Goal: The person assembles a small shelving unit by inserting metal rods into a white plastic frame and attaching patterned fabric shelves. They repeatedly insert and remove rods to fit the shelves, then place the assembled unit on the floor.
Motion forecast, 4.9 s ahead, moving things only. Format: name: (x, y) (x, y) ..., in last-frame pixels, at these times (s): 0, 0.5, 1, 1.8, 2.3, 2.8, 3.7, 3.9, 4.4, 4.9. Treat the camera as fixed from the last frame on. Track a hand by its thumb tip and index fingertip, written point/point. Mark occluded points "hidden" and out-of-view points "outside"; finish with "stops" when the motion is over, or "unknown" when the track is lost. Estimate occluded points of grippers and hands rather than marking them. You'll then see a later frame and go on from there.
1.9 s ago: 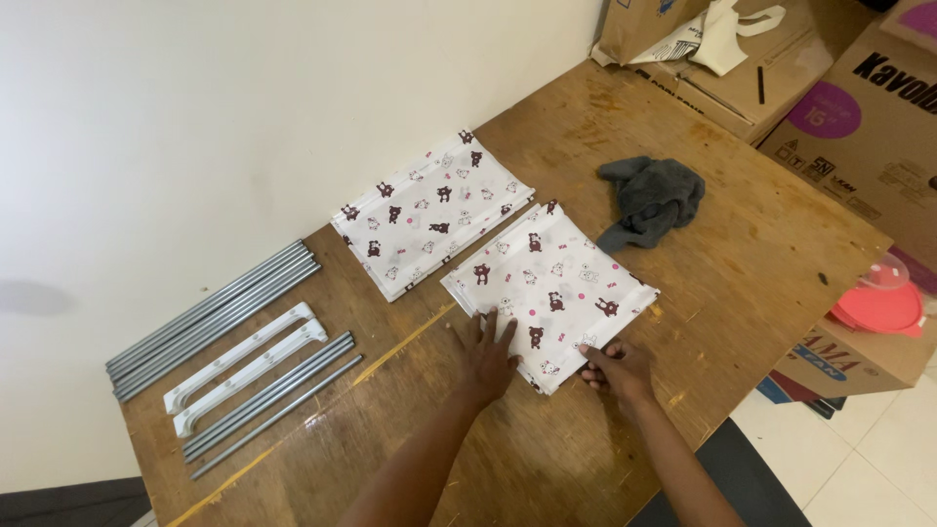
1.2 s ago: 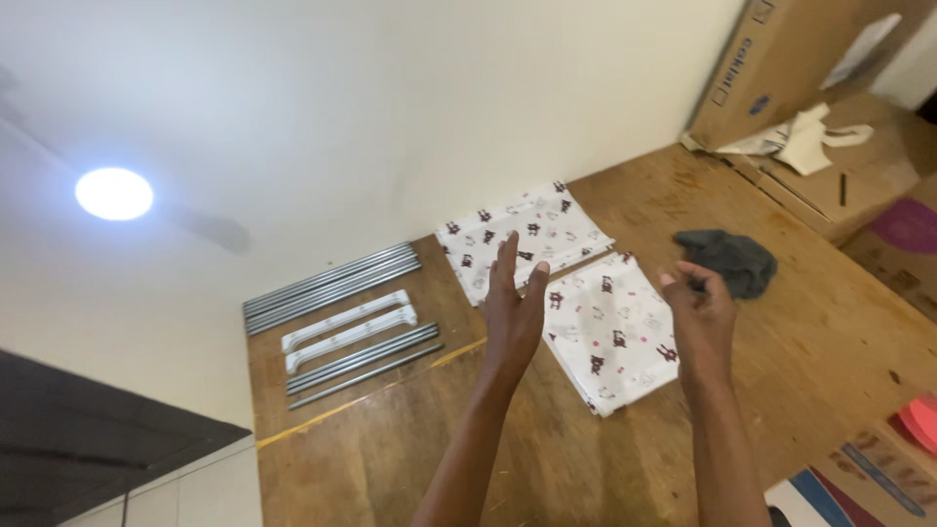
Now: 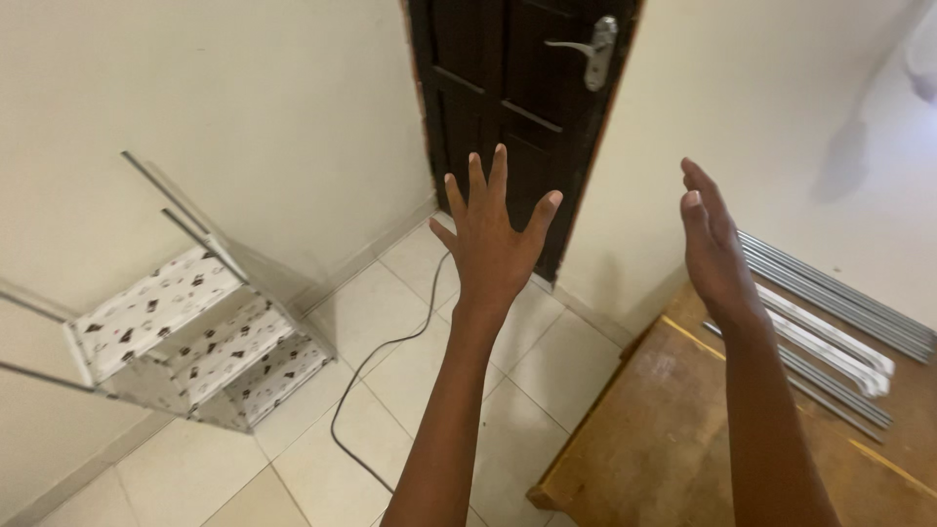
gray metal rod: (204, 244) (204, 244) (204, 244) (213, 248) (219, 236) (222, 237) (213, 241) (219, 236) (223, 234) (212, 233)
left hand: (563, 200)/(498, 151) (294, 197)/(204, 157) (178, 240)/(107, 222) (236, 316)/(224, 310) (240, 311)/(235, 300) (240, 309)/(236, 301) (273, 296)/(259, 277) (279, 290)/(269, 274) (285, 279)/(282, 268) (285, 277)/(280, 268)
right hand: (691, 193)/(687, 168) (414, 163)/(430, 131) (277, 180)/(283, 156) (219, 247)/(230, 248) (228, 234)/(246, 247) (227, 234)/(247, 248) (218, 234)/(240, 249) (224, 236)/(248, 243) (226, 234)/(248, 254) (220, 241)/(236, 249)

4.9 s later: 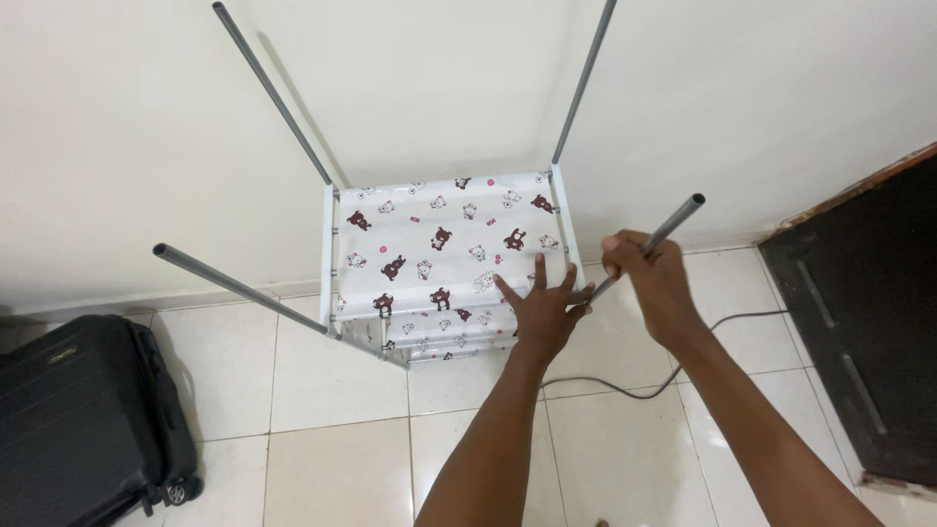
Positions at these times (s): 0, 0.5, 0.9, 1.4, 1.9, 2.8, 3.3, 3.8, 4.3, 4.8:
gray metal rod: (643, 249) (646, 258) (637, 270) (624, 266) (640, 267) (639, 268) (627, 253) (627, 268) (634, 269) (743, 159)
left hand: (591, 307)/(591, 287) (599, 300)/(589, 298) (584, 321)/(581, 282) (591, 307)/(576, 303) (592, 305)/(589, 304) (569, 315)/(583, 289) (587, 315)/(584, 285) stops
right hand: (604, 241)/(618, 271) (619, 216)/(614, 237) (603, 245)/(603, 277) (596, 230)/(626, 278) (648, 210)/(636, 262) (622, 234)/(631, 285) (594, 228)/(635, 265) (601, 220)/(632, 269) (603, 247)/(620, 283) (654, 150)/(706, 202)

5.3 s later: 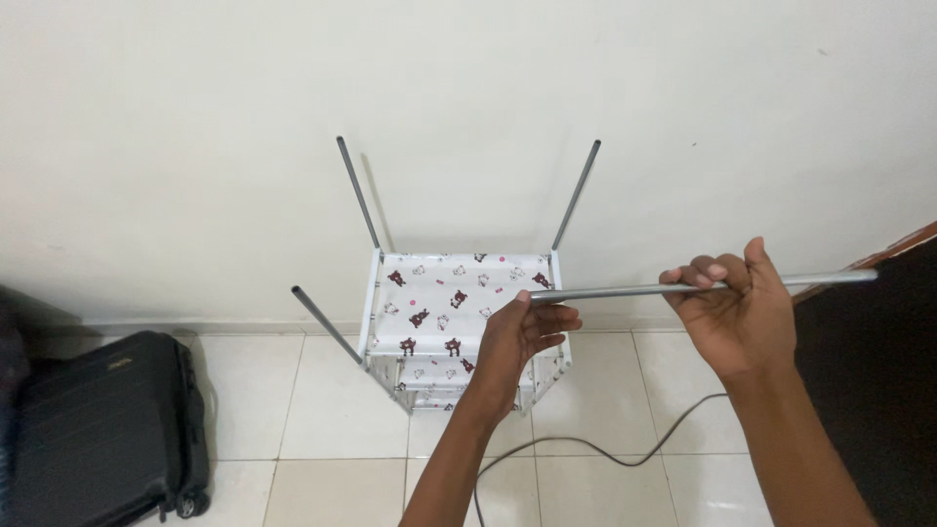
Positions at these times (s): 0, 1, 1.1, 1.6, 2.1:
gray metal rod: (703, 287) outside outside hidden hidden
left hand: (525, 292)/(565, 307) outside outside unknown
right hand: (765, 234)/(748, 281) outside unknown

